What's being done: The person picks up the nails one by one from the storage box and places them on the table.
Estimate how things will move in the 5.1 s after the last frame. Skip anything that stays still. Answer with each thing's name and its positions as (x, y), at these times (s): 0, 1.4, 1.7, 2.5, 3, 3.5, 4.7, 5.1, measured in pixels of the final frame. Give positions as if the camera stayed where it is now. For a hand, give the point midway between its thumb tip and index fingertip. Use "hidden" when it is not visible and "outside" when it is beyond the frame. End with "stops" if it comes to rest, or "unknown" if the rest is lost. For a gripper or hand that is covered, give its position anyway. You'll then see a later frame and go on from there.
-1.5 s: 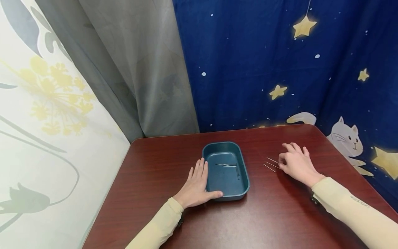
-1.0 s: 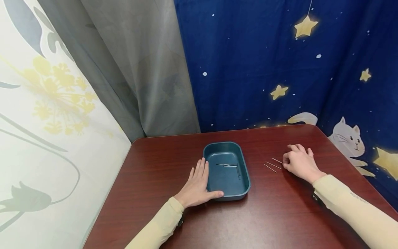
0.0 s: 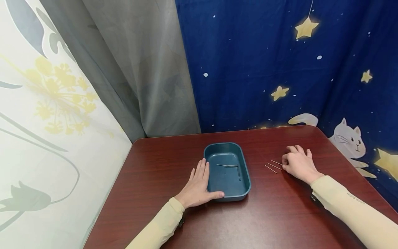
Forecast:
right hand: (281, 167) (272, 162) (263, 158) (239, 163) (236, 172) (236, 178) (234, 176) (232, 174)

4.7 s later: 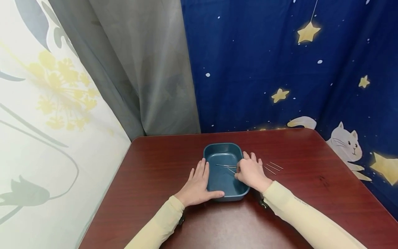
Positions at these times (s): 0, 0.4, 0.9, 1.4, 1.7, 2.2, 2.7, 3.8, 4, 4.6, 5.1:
thin metal nail: (231, 170) (229, 167) (232, 164) (243, 158) (251, 157) (263, 156) (273, 158) (278, 160) stops
right hand: (233, 176) (232, 174) (236, 170) (248, 164) (257, 163) (268, 162) (278, 164) (278, 163) (271, 156) (236, 165) (234, 173)

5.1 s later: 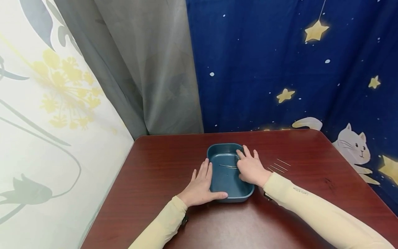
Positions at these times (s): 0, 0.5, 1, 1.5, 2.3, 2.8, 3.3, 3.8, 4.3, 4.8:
thin metal nail: (233, 167) (232, 173) (234, 166) (243, 164) (261, 158) (269, 163) (273, 171) (271, 173) stops
right hand: (237, 174) (234, 176) (238, 171) (247, 169) (266, 164) (275, 169) (276, 178) (275, 179) (273, 173) (264, 166)

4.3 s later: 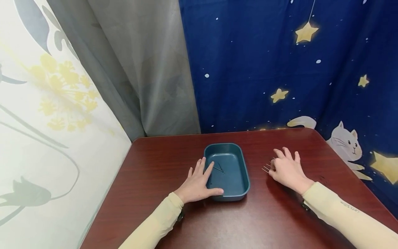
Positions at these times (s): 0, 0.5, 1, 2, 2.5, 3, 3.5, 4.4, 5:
thin metal nail: (211, 178) (211, 178) (211, 178) hidden hidden hidden (218, 176) (211, 168) (190, 168)
left hand: (214, 175) (207, 163) (207, 164) (209, 179) (211, 179) (210, 177) (212, 181) (203, 175) (183, 175)
right hand: (268, 172) (259, 165) (241, 161) (233, 168) (233, 169) unknown

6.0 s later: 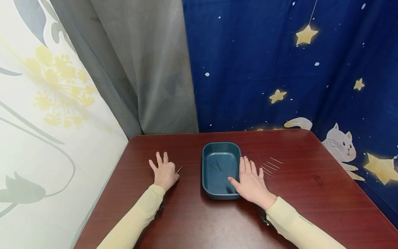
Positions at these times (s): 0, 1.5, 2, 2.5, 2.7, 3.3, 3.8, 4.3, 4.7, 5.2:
thin metal nail: (215, 168) (215, 168) (215, 168) (215, 168) (215, 168) (218, 166) (218, 165) (217, 161) (210, 161) (196, 157)
left hand: (172, 177) (203, 160) (208, 164) (208, 161) (209, 161) (210, 166) (210, 167) (209, 164) (202, 164) (187, 162)

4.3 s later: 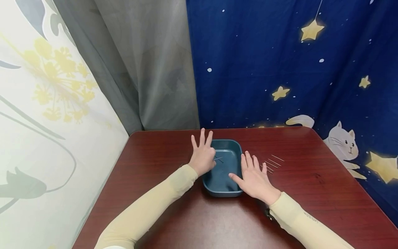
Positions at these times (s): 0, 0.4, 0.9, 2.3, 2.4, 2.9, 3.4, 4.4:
thin metal nail: (218, 158) (212, 158) (197, 154) (179, 167) stops
left hand: (210, 161) (203, 162) (188, 159) (175, 174) (175, 174) (174, 174) (178, 170) (218, 157)

